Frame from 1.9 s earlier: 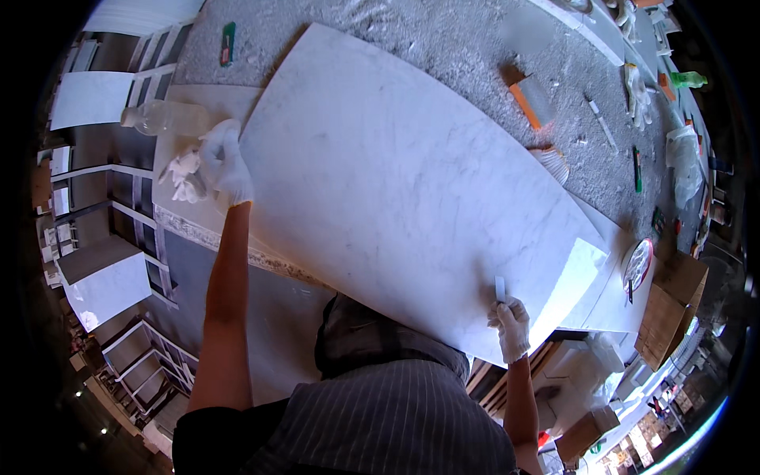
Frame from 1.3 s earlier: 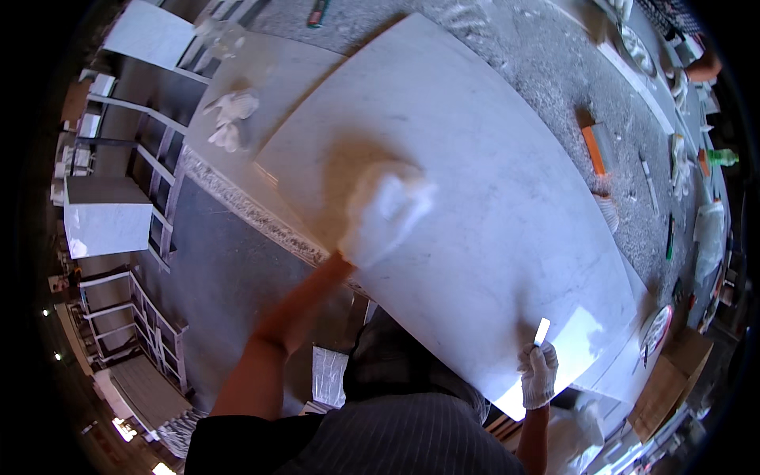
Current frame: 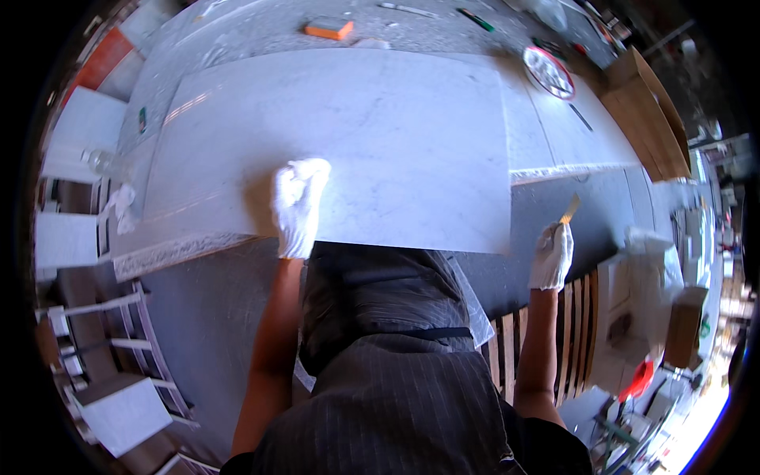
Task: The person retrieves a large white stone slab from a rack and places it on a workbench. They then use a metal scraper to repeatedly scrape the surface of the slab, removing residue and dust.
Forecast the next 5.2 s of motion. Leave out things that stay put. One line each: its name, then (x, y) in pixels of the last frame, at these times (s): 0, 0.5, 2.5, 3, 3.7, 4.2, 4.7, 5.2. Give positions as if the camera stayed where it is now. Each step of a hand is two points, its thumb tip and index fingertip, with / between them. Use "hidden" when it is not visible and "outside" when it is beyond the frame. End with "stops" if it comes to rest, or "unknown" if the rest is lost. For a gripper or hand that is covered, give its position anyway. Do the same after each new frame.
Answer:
white marble slab: (338, 145) (366, 141) (342, 160) stops
metal scraper blade: (570, 210) hidden (552, 90) (550, 89) (550, 89) (500, 103) (452, 102) (481, 98)
small cloth-wrapped glue bottle: (297, 173) (303, 171) (320, 159) (319, 158) (321, 158) (329, 154) (335, 152) (335, 149)
left hand: (320, 175)/(306, 167) (322, 176)/(311, 167) (336, 164)/(319, 151) (336, 171)/(318, 153) (337, 170)/(319, 153) (347, 166)/(328, 149) (352, 160)/(331, 147) (351, 158)/(331, 145)
right hand: (563, 228)/(559, 222) (476, 234)/(476, 224) (565, 98)/(563, 97) (564, 96)/(562, 95) (560, 94)/(556, 94) (519, 109)/(514, 108) (468, 110)/(466, 107) (488, 114)/(489, 111)

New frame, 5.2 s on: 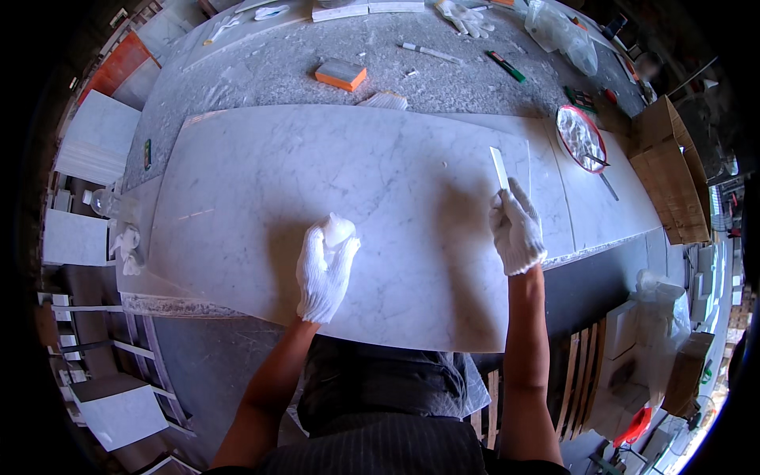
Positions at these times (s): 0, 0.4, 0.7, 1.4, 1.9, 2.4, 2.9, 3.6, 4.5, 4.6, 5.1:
metal scraper blade: (500, 170) (490, 199) (480, 196) (451, 171) (453, 175) (452, 179) (452, 188) (456, 213) stops
small cloth-wrapped glue bottle: (337, 230) (337, 228) (338, 227) (335, 227) (335, 228) (333, 227) (373, 168) (412, 150) stops
left hand: (354, 241)/(333, 225) (355, 240)/(334, 228) (355, 239)/(335, 227) (353, 238)/(333, 225) (352, 238)/(329, 225) (346, 238)/(326, 223) (379, 181)/(369, 160) (404, 156)/(415, 138) stops
right hand: (506, 192)/(508, 183) (492, 220)/(482, 218) (488, 219)/(485, 197) (462, 193)/(461, 174) (465, 192)/(460, 175) (466, 199)/(462, 181) (465, 212)/(462, 193) (464, 242)/(466, 220) stops

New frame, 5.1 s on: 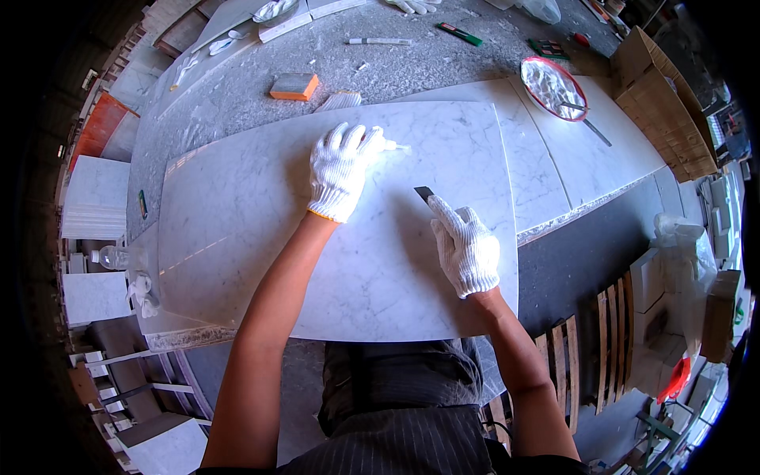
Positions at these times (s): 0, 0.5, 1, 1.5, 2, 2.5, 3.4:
metal scraper blade: (425, 195) (425, 195) (425, 194) (527, 148) (544, 103) (550, 105) (421, 187)
small cloth-wrapped glue bottle: (375, 144) (376, 145) (376, 144) (350, 139) (313, 170) (314, 174) (305, 175)
left hand: (367, 152)/(377, 132) (368, 152)/(378, 132) (368, 151)/(376, 132) (349, 147)/(343, 129) (320, 179)/(311, 166) (320, 177)/(309, 166) (326, 184)/(300, 170)
right hand: (440, 224)/(436, 200) (439, 223)/(437, 201) (440, 223)/(437, 200) (527, 165)/(531, 145) (555, 111)/(550, 102) (555, 115)/(547, 103) (433, 200)/(428, 182)

